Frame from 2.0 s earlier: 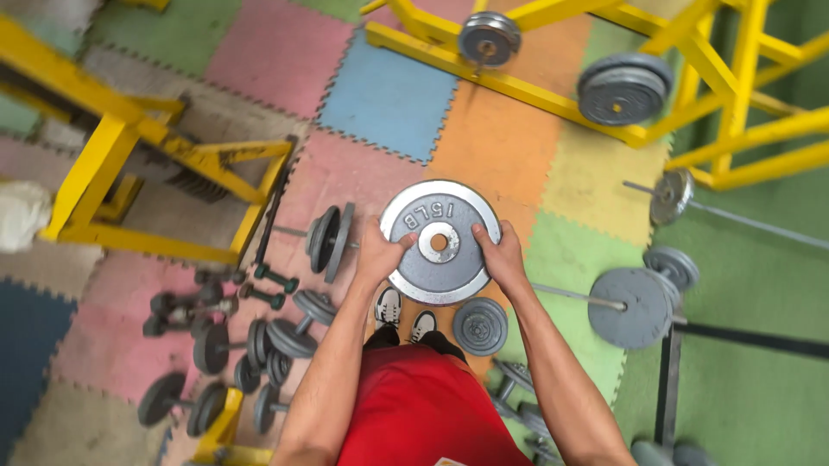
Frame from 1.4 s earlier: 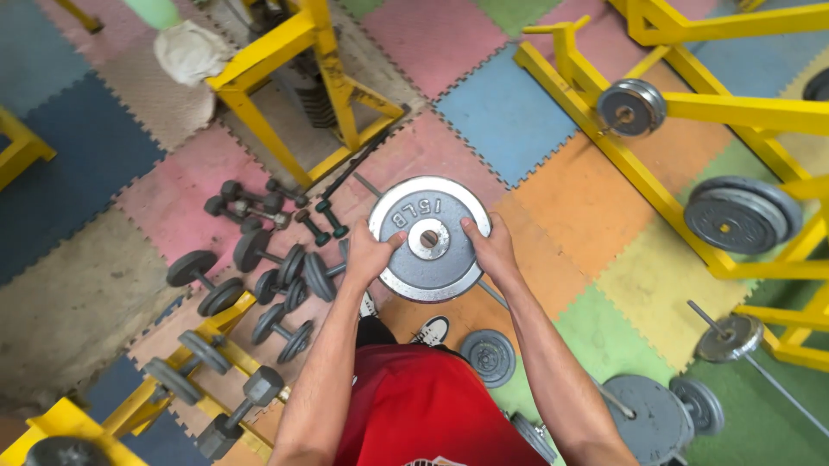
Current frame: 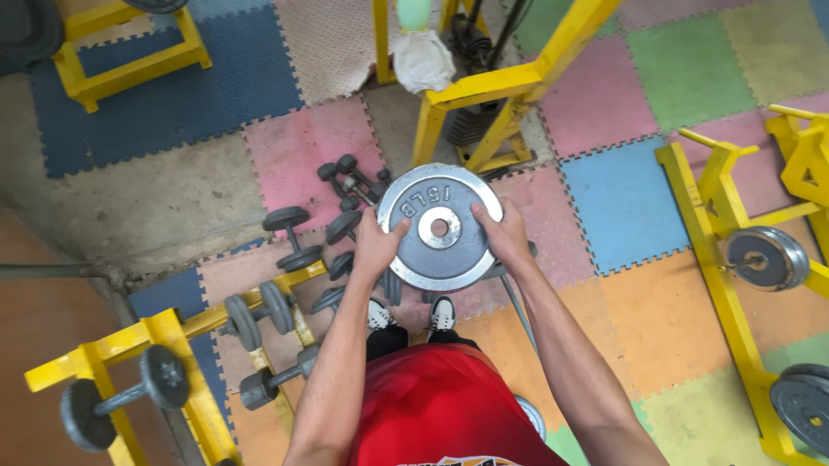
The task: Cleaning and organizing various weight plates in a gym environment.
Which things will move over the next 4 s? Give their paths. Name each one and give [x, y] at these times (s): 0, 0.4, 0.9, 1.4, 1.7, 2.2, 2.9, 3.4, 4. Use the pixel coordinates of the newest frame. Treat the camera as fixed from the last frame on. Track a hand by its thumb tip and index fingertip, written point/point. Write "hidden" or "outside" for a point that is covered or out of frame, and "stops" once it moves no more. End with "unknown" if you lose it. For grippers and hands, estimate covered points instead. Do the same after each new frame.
gray 15 lb weight plate with chrome rim: [439, 227] [341, 186] [303, 148] [270, 54] outside outside outside outside outside
left hand: [405, 221]/[381, 206] [298, 187]/[276, 173] [260, 150]/[239, 139] [231, 49]/[212, 42] outside outside outside outside outside
right hand: [474, 205]/[483, 204] [375, 158]/[386, 162] [333, 116]/[347, 124] [297, 24]/[309, 34] outside outside outside outside outside

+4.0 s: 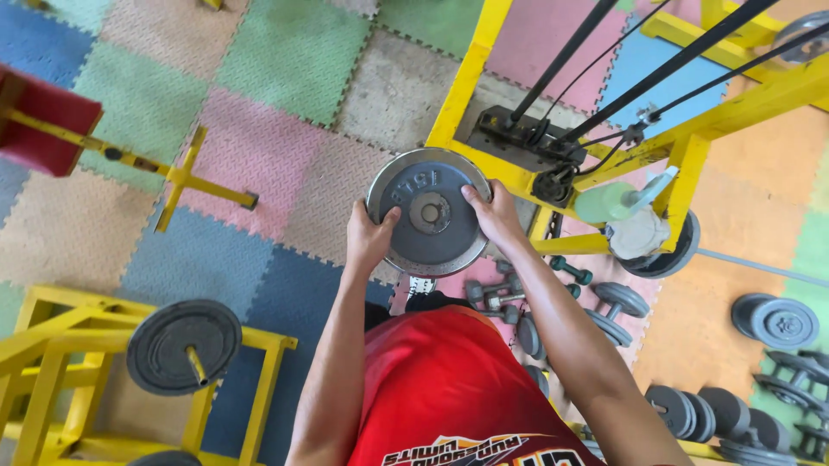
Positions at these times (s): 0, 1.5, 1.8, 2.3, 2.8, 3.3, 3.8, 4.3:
gray 15 lb weight plate with chrome rim: [430, 212] [461, 144] [462, 143] [464, 131] stops
pale green spray bottle: [611, 202] [611, 202] [611, 202] [611, 202] [611, 202] [627, 207] [580, 230] [424, 191]
white cleaning cloth: [637, 236] [637, 236] [637, 236] [637, 236] [637, 236] [649, 219] [638, 227] [509, 211]
left hand: [397, 211]/[376, 207] [432, 118]/[426, 108] [432, 118]/[427, 107] [433, 109]/[426, 81] [566, 208]/[575, 190] [642, 230]/[654, 161] [607, 222]/[619, 191] [441, 167]/[456, 139]
right hand: [465, 188]/[476, 183] [498, 130]/[506, 136] [498, 129]/[506, 135] [494, 136]/[522, 119] [583, 233]/[583, 227] [621, 233]/[641, 217] [624, 236]/[630, 229] [514, 212]/[523, 209]

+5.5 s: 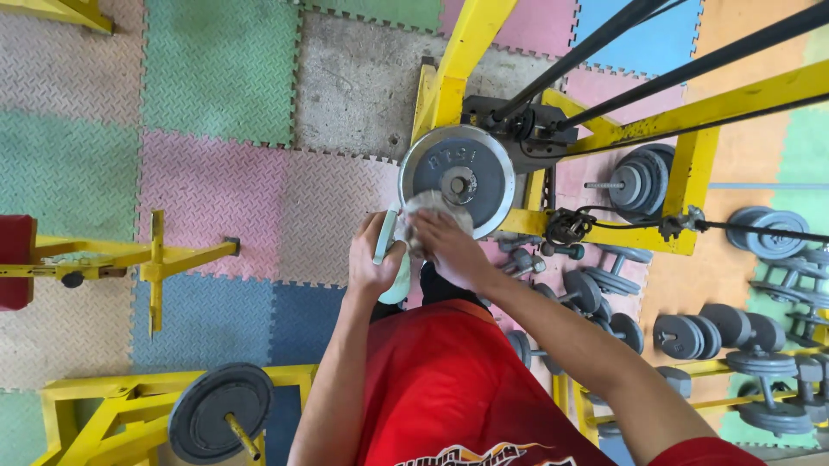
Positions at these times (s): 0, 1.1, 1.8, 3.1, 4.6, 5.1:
gray 15 lb weight plate with chrome rim: [457, 183] [457, 183] [457, 183] [457, 183] [458, 185] [458, 152]
pale green spray bottle: [394, 265] [401, 262] [393, 270] [407, 268] [420, 233] [413, 204]
white cleaning cloth: [434, 217] [439, 180] [483, 168] [507, 169] [500, 158] [508, 123]
left hand: [396, 244]/[395, 215] [409, 239]/[401, 187] [410, 244]/[412, 204] [425, 238]/[429, 203] [413, 197]/[426, 197] [412, 165]/[419, 167]
right hand: [421, 244]/[410, 212] [424, 199]/[420, 185] [492, 189]/[490, 168] [504, 181]/[516, 163] [483, 156]/[489, 143] [490, 127]/[500, 111]

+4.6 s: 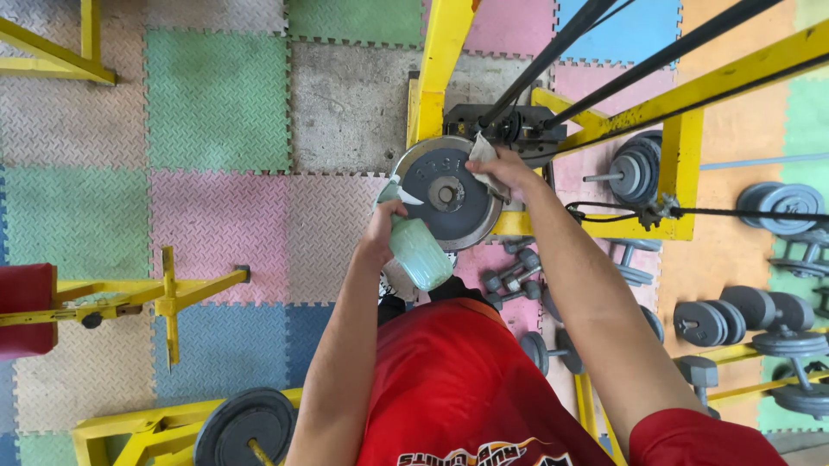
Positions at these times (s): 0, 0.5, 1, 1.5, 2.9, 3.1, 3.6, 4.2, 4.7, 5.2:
gray 15 lb weight plate with chrome rim: [447, 193] [443, 161] [436, 112] [424, 158] [426, 212] [424, 214] [424, 211] [441, 197] stops
pale green spray bottle: [414, 243] [406, 216] [384, 187] [359, 233] [364, 273] [363, 272] [355, 261] [369, 233] [379, 243] [386, 262]
white cleaning cloth: [486, 163] [488, 128] [495, 92] [484, 160] [449, 258] [444, 259] [434, 266] [445, 256] [458, 252] [501, 201]
left hand: [403, 210]/[417, 208] [400, 179]/[407, 180] [388, 156]/[381, 102] [338, 207]/[350, 132] [370, 248]/[368, 185] [370, 249]/[367, 185] [369, 233]/[373, 176] [389, 206]/[400, 156] [395, 212]/[396, 159] [404, 227]/[408, 209]
right hand: [468, 163]/[474, 150] [471, 134]/[479, 117] [473, 109]/[491, 76] [479, 173]/[484, 144] [447, 269]/[440, 245] [447, 262]/[437, 246] [447, 275]/[433, 246] [464, 263]/[451, 234] [476, 257]/[458, 232] [491, 205]/[493, 179]

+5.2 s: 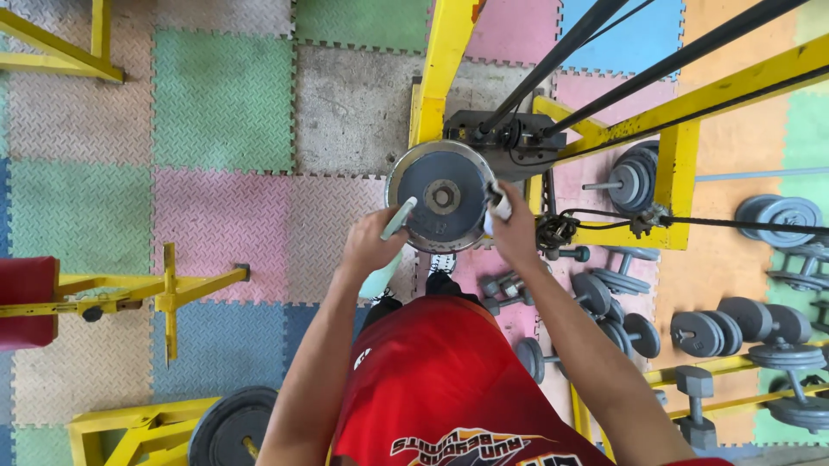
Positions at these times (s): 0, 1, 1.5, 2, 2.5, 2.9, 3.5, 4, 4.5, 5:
pale green spray bottle: [383, 264] [381, 275] [381, 273] [376, 289] [376, 277] [391, 270] [371, 278] [381, 272] [375, 280] [358, 283]
white cleaning cloth: [497, 207] [441, 226] [422, 187] [417, 147] [399, 166] [473, 209] [420, 163] [461, 240] [446, 244] [413, 225]
left hand: [402, 230]/[406, 212] [392, 250]/[392, 218] [394, 250]/[363, 193] [385, 264]/[364, 212] [389, 255]/[386, 219] [408, 246]/[400, 196] [388, 256]/[374, 202] [400, 252]/[401, 206] [389, 257]/[389, 210] [373, 260]/[369, 214]
right hand: [487, 210]/[490, 185] [448, 258]/[421, 226] [409, 216]/[406, 178] [405, 166]/[401, 136] [399, 184]/[388, 162] [466, 224]/[468, 198] [400, 183]/[405, 149] [467, 264]/[450, 233] [437, 270]/[442, 230] [393, 251]/[390, 220]

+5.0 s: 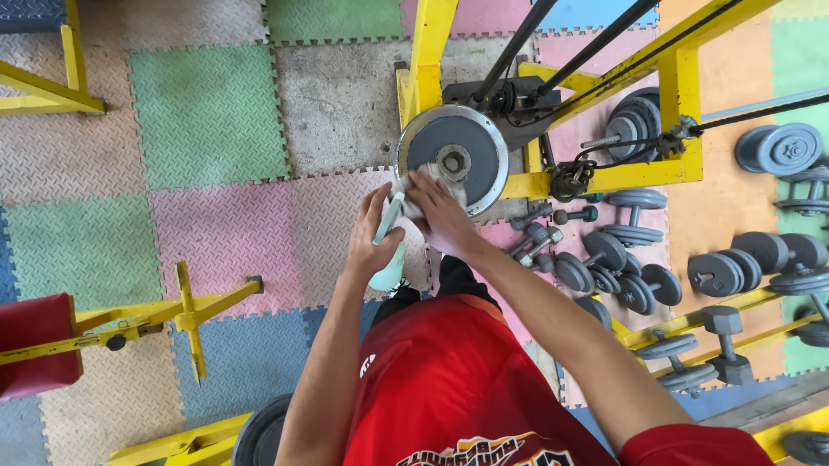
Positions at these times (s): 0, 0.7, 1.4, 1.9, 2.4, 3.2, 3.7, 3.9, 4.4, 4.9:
pale green spray bottle: [387, 256] [429, 239] [431, 238] [430, 240] [427, 243] [420, 243] [405, 249] [399, 254] [391, 259] [391, 261]
white cleaning cloth: [431, 192] [470, 115] [469, 115] [459, 109] [462, 116] [481, 139] [470, 133] [438, 125] [425, 126] [456, 194]
left hand: [398, 231]/[387, 185] [445, 211]/[434, 171] [445, 210]/[433, 172] [442, 210]/[431, 172] [441, 206]/[432, 175] [428, 207]/[422, 176] [418, 220]/[410, 183] [412, 227]/[405, 181] [412, 224]/[403, 188] [412, 221]/[411, 185]
right hand: [415, 222]/[408, 190] [480, 128]/[480, 96] [475, 127]/[479, 98] [469, 125]/[467, 100] [473, 128]/[472, 98] [489, 161]/[496, 128] [482, 152]/[478, 123] [451, 138]/[442, 126] [439, 143]/[429, 130] [474, 206]/[461, 195]

